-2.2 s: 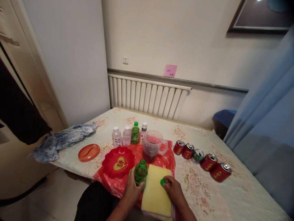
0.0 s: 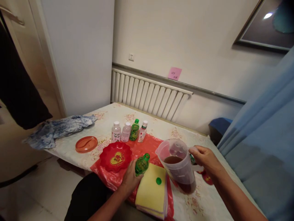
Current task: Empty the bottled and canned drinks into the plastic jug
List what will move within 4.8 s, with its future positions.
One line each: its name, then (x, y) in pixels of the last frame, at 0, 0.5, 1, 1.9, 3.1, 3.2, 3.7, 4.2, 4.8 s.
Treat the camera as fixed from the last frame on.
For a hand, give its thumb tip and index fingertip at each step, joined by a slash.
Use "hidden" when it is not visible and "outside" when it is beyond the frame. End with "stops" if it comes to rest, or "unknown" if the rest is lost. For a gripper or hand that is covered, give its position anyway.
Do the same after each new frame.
translucent plastic jug: (177, 165) (173, 164) (170, 162) (168, 159) stops
right hand: (188, 149)/(195, 158) (182, 149)/(188, 156) (177, 146)/(184, 152) (171, 144)/(180, 148) (167, 142)/(178, 146) stops

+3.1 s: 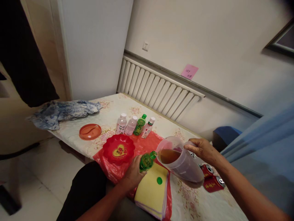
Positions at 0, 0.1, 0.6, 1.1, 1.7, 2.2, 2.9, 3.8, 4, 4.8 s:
translucent plastic jug: (179, 162) (179, 162) (179, 161) (178, 162) (177, 161) (176, 161) (174, 160) (175, 160) (174, 161) (170, 142)
right hand: (183, 145)/(193, 152) (183, 145)/(193, 152) (183, 145)/(193, 151) (182, 145)/(192, 151) (182, 145)/(191, 151) (181, 144)/(191, 151) (180, 144)/(189, 150) (181, 145)/(191, 151) (182, 147)/(190, 153) (182, 140)/(182, 147)

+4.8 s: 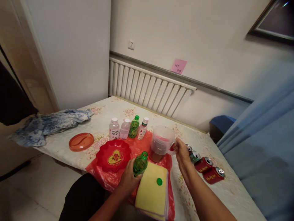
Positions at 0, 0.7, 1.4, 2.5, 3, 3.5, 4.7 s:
green plastic bottle: (140, 165) (140, 164) (141, 163) (145, 166) (144, 166) (143, 165) (156, 172)
green bottle cap: (159, 182) (159, 182) (161, 179) (155, 157) (153, 158) (151, 156) (163, 159)
left hand: (139, 174)/(138, 159) (140, 173)/(137, 158) (141, 173)/(139, 158) (144, 176)/(144, 161) (143, 176)/(143, 160) (143, 174)/(143, 160) (156, 185)/(157, 167)

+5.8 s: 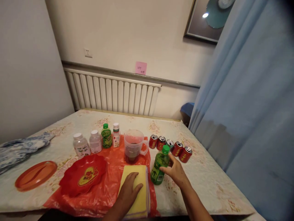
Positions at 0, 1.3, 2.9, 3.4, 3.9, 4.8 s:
green plastic bottle: (159, 168) (155, 146) stops
green bottle cap: (166, 149) (157, 135) stops
left hand: (139, 183)/(139, 173) (132, 186)/(136, 181) (118, 152)/(117, 148) (119, 129)/(116, 121) (119, 129)/(119, 125) unknown
right hand: (161, 167)/(162, 153) (153, 144)/(157, 138) (152, 178)/(149, 175) unknown

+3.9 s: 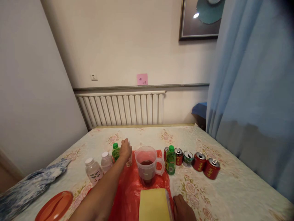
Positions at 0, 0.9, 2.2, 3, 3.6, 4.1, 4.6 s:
clear bottle with white, red and green label: (129, 157) hidden (130, 203) (131, 199) (133, 206) (134, 210) (133, 207)
white bottle cap: (128, 143) hidden (128, 182) (131, 181) (136, 186) (135, 198) (154, 200)
right hand: (178, 205)/(174, 206) (178, 205)/(175, 209) (177, 206)/(175, 210) (177, 207)/(175, 209) (158, 195)/(157, 185) (134, 207)/(129, 196) (150, 195)/(153, 195)

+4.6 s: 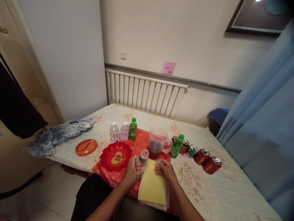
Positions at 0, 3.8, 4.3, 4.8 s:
translucent plastic jug: (158, 142) (162, 156) stops
white bottle cap: (158, 165) (155, 173) stops
right hand: (157, 159)/(157, 161) (164, 140)/(173, 144) (161, 139)/(172, 142) (160, 139)/(170, 142)

